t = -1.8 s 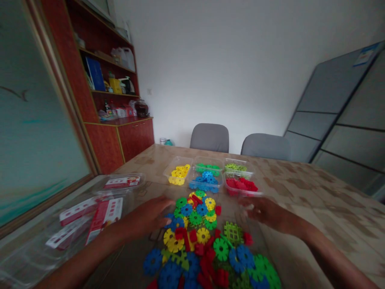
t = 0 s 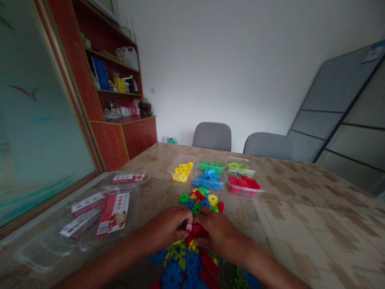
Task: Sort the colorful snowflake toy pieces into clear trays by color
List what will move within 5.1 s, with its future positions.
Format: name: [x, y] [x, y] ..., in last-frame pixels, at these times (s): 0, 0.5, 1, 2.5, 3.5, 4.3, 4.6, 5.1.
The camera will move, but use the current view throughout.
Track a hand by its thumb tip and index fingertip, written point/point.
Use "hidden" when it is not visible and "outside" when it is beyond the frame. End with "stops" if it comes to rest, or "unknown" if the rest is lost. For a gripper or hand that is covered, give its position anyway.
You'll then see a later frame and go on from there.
small bunch of red toy pieces: [198, 230] [206, 223] [242, 175] hidden hidden hidden hidden hidden
small red toy piece: [188, 227] [192, 225] [194, 222] [226, 188] hidden hidden hidden hidden
small red toy piece: [221, 206] [221, 206] [221, 206] [221, 206] [220, 207] [236, 187] hidden hidden
left hand: [184, 234]/[187, 230] [190, 233]/[192, 226] [192, 229]/[194, 225] [226, 192]/[228, 190] [190, 241]/[194, 228] [193, 224]/[196, 223] [195, 222]/[198, 221] [194, 218]/[197, 217]
right hand: [196, 245]/[190, 229] [205, 232]/[199, 227] [236, 178]/[235, 177] [257, 178]/[250, 176] [219, 215]/[214, 208] [240, 194]/[236, 193] [251, 177]/[247, 179] [247, 189]/[243, 193]

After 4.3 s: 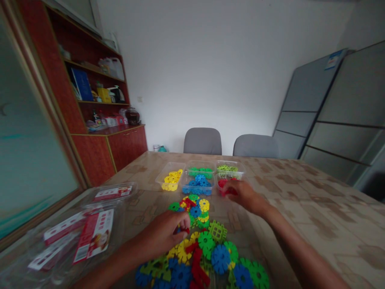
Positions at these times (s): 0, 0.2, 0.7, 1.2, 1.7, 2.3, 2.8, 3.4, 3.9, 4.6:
yellow snowflake pieces: hidden hidden hidden hidden hidden hidden hidden [219, 208] [225, 222] [224, 217]
yellow snowflake pieces: hidden hidden hidden hidden hidden hidden [189, 213] [188, 215] [189, 216] [156, 240]
left hand: [183, 234]/[186, 233] [185, 232]/[188, 231] [184, 227]/[187, 226] [180, 215]/[183, 201] [190, 218]/[192, 200] [186, 221]/[192, 206] [186, 216]/[190, 210] [183, 215]/[183, 211] [186, 215]/[190, 208] [155, 264]/[159, 247]
right hand: [230, 197]/[225, 197] [239, 179]/[235, 182] [236, 191]/[233, 196] [202, 217]/[197, 205] [196, 218]/[193, 202] [198, 216]/[193, 204] unknown

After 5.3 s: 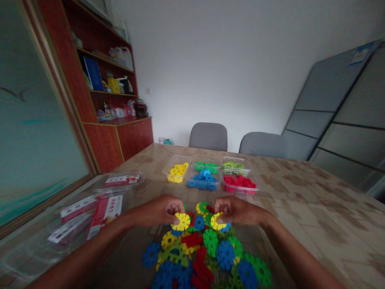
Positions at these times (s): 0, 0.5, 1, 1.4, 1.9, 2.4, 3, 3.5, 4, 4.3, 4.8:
pile of mixed-color snowflake pieces: [202, 249] [202, 249] [202, 249] [202, 249] [202, 249] [202, 249] [196, 247] [201, 243] [194, 247] [193, 248] [202, 252]
yellow snowflake pieces: [218, 222] [218, 213] [205, 214] [199, 220] [180, 178] hidden hidden hidden hidden hidden hidden
yellow snowflake pieces: [182, 222] [190, 211] [195, 209] [195, 208] [179, 169] hidden hidden hidden hidden hidden hidden
left hand: [181, 224]/[181, 220] [189, 211]/[185, 211] [197, 211]/[191, 211] [198, 214]/[192, 214] [181, 174]/[177, 174] [180, 162]/[181, 160] outside/[186, 271] [192, 282]/[199, 245] [171, 255]/[179, 244] [165, 276]/[178, 252] unknown
right hand: [217, 224]/[219, 218] [218, 211]/[218, 210] [206, 205]/[208, 205] [199, 210]/[203, 209] [208, 197]/[209, 193] [215, 193]/[215, 193] outside/[213, 252] outside/[206, 258] [192, 284]/[189, 263] [193, 278]/[192, 267] [219, 231]/[230, 243]

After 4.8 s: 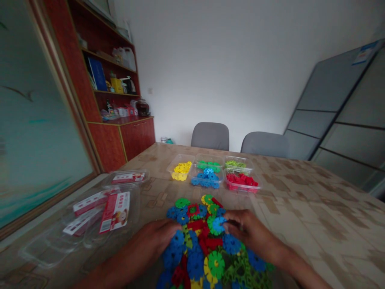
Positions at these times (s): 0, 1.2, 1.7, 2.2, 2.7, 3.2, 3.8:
blue snowflake pieces: [219, 225] [230, 240] [228, 231] [234, 230] [246, 225] [225, 231] [220, 233]
blue snowflake pieces: hidden [170, 256] [171, 247] [172, 238] [198, 222] [203, 229] [207, 234]
right hand: [223, 226]/[234, 237] [234, 253]/[226, 232] [233, 236]/[225, 226] [235, 233]/[235, 233] [251, 226]/[243, 224] [228, 237]/[221, 222] [223, 236]/[225, 230]

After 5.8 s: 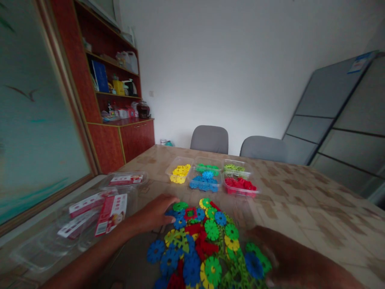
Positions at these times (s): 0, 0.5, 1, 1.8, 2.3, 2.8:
blue snowflake piece: [254, 266] [244, 247] [245, 239] [252, 242] [254, 251] [254, 253]
green snowflake piece: [180, 206] [175, 212] [174, 210] [173, 217] [173, 228] [174, 225]
left hand: [173, 220]/[180, 204] [175, 218]/[181, 212] [180, 218]/[180, 216] [177, 212]/[180, 210] [178, 227]/[183, 222] [174, 231]/[181, 219]
right hand: [266, 280]/[245, 244] [246, 255]/[248, 250] [247, 237]/[249, 242] [253, 236]/[251, 240] [255, 250]/[251, 249] [252, 254]/[250, 250]

